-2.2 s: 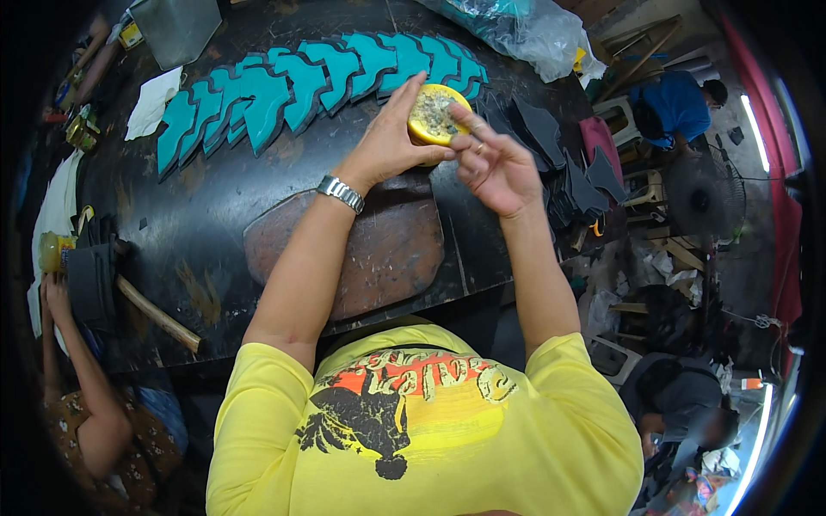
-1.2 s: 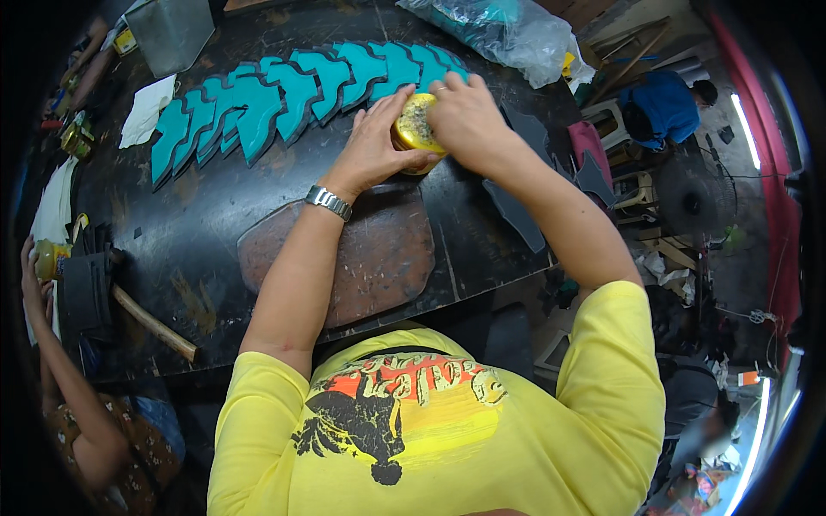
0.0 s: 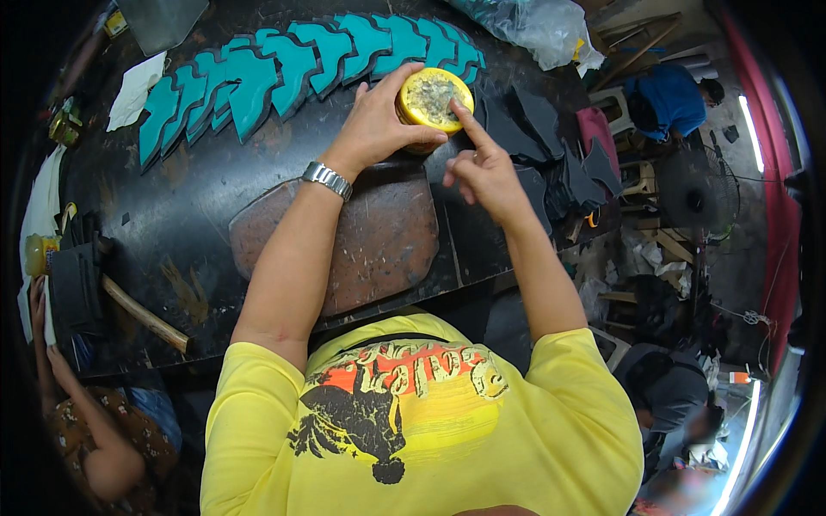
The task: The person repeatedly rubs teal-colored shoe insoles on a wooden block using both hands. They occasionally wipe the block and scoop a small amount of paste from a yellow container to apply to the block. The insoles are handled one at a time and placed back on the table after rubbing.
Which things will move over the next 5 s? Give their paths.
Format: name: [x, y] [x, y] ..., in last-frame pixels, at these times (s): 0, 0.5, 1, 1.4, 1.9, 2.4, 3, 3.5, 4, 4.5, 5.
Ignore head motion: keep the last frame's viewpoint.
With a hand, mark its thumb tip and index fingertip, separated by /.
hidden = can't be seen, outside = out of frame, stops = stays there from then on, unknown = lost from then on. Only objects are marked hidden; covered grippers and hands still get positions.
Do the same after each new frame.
left hand: [440, 141]/[421, 67] [444, 139]/[419, 61] [437, 134]/[419, 66] [439, 141]/[420, 66] [445, 142]/[422, 69] [432, 122]/[418, 66] [427, 98]/[419, 69] [399, 74]/[417, 73] [398, 71]/[411, 70] [405, 76]/[403, 67] [430, 141]/[419, 61]
right hand: [456, 162]/[458, 100] [482, 134]/[478, 113] [442, 143]/[432, 116] [474, 148]/[455, 95] [471, 163]/[449, 114] [430, 134]/[424, 98] [451, 102]/[455, 81] [459, 90]/[443, 83] [474, 118]/[452, 102] [457, 120]/[463, 88] [469, 131]/[472, 88]

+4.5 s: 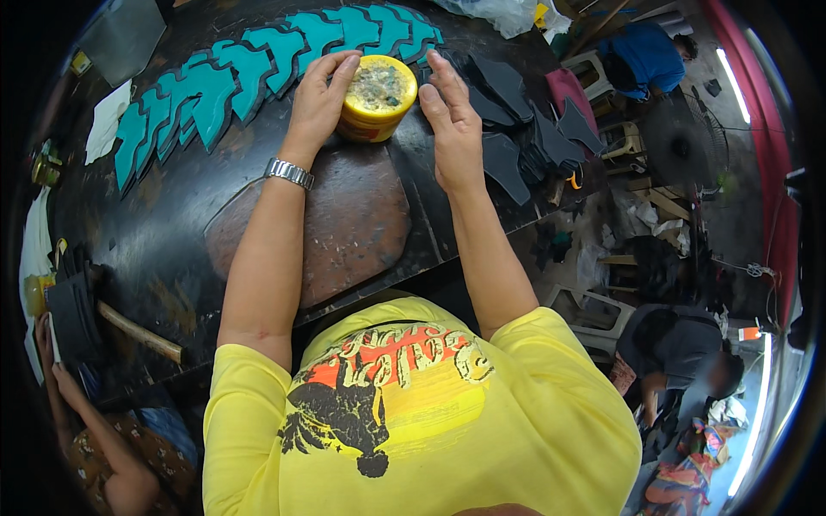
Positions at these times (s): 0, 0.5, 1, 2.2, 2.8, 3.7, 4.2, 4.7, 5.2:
left hand: [356, 61]/[355, 54] [388, 121]/[368, 45] [392, 122]/[368, 50] [394, 118]/[371, 48] [396, 119]/[371, 48] [391, 116]/[367, 47] [405, 118]/[371, 47] [362, 49]/[342, 5] [416, 112]/[426, 55]
right hand: [410, 95]/[414, 63] [423, 103]/[422, 61] [392, 147]/[388, 90] [385, 119]/[394, 77] [389, 113]/[407, 69] [391, 118]/[392, 81] [441, 105]/[436, 81] [431, 132]/[445, 75] [428, 137]/[405, 48]

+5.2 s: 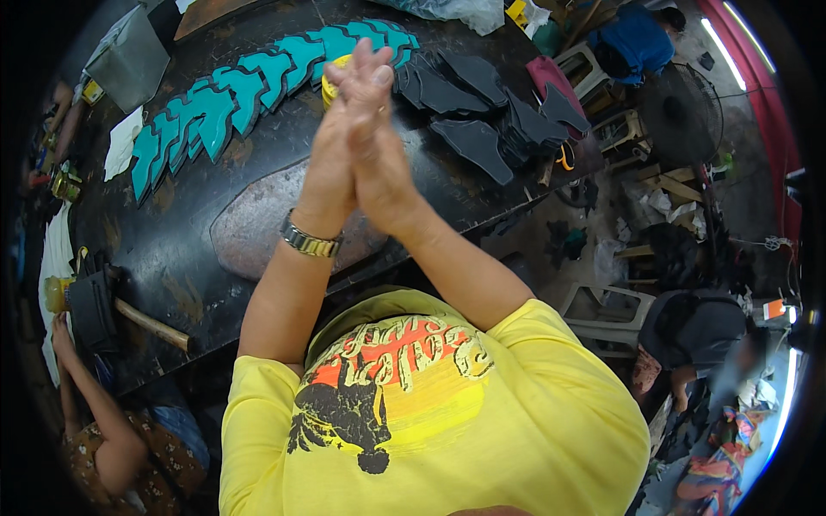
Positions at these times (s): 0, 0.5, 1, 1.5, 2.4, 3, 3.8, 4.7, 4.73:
left hand: [363, 97]/[376, 53] [376, 148]/[380, 76] [250, 165]/[262, 77] [349, 186]/[295, 116] [369, 198]/[351, 144] [379, 251]/[398, 236] [357, 201]/[368, 159] [237, 186]/[250, 151] [210, 201]/[220, 160]
right hand: [367, 111]/[355, 49] [410, 186]/[400, 78] [313, 322]/[297, 184] [339, 291]/[299, 183] [370, 293]/[357, 175] [382, 276]/[351, 266] [388, 187]/[370, 129] [317, 283]/[301, 219] [314, 282]/[295, 225]

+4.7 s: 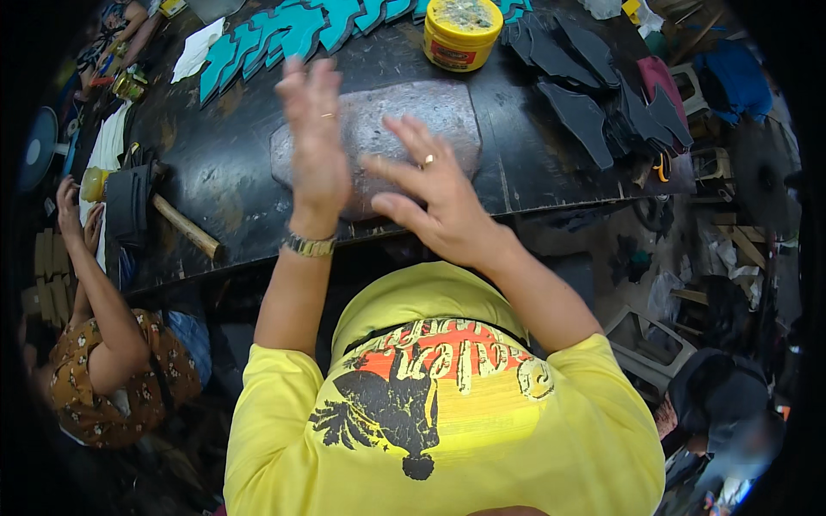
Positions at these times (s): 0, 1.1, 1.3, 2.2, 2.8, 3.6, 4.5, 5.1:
left hand: [277, 92]/[299, 61] [190, 123]/[238, 94] [174, 104]/[219, 71] [390, 85]/[392, 59] [419, 52]/[409, 30] [383, 42]/[396, 37] [356, 24]/[382, 13] [420, 64]/[436, 62]
right hand: [374, 208]/[368, 142] [332, 277]/[299, 242] [350, 185]/[352, 138] [413, 105]/[391, 59] [401, 85]/[396, 39] [407, 25]/[374, 40] [345, 68]/[354, 26] [418, 94]/[406, 70]

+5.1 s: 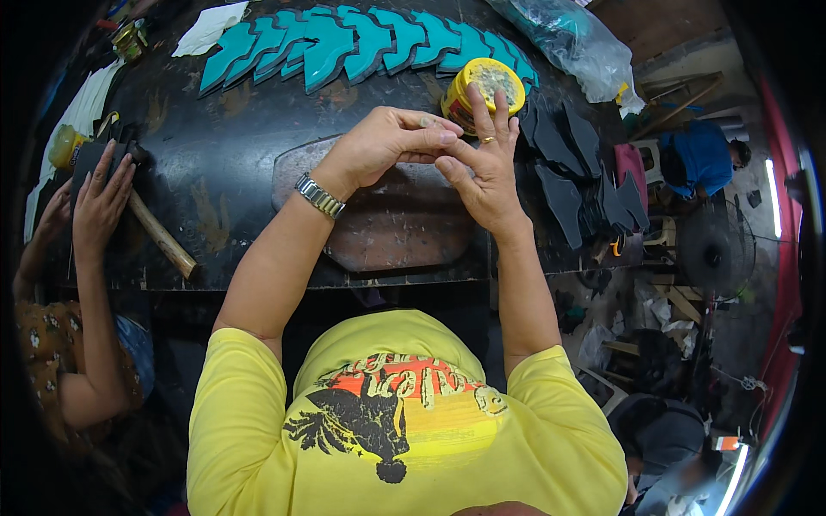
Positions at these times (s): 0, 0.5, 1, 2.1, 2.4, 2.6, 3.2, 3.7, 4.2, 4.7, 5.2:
left hand: [447, 134]/[456, 132] [447, 151]/[451, 138] [452, 166]/[455, 165] [440, 115]/[432, 119] [412, 78]/[475, 127] [416, 80]/[479, 130] [461, 141]/[441, 118] [457, 141]/[446, 121] [437, 116]/[458, 111] [361, 58]/[407, 71] [377, 65]/[425, 80]
right hand: [434, 161]/[428, 133] [444, 175]/[432, 152] [453, 197]/[442, 172] [549, 158]/[537, 141] [479, 169]/[504, 141] [471, 158]/[493, 125] [453, 163]/[461, 144] [454, 169]/[465, 145] [450, 145]/[456, 126] [500, 97]/[510, 77] [513, 94]/[521, 79]

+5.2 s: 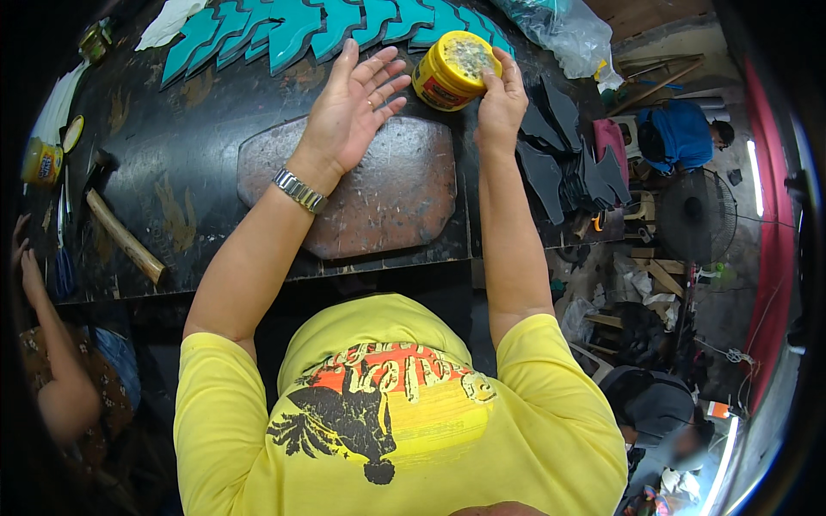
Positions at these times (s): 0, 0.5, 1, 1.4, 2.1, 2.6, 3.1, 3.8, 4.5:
left hand: [345, 40]/[396, 54] [367, 47]/[459, 94] [425, 84]/[441, 63] [409, 93]/[423, 77] [470, 186]/[487, 168] [455, 186]/[453, 174] [469, 180]/[466, 176] [508, 261]/[512, 248] [487, 277]/[483, 288]
right hand: [489, 68]/[498, 52] [428, 113]/[440, 82] [514, 98]/[477, 65] [343, 185]/[412, 95] [492, 173]/[452, 188] [455, 210]/[444, 182] [455, 231]/[459, 200] [498, 301]/[497, 262] [500, 274]/[495, 265]

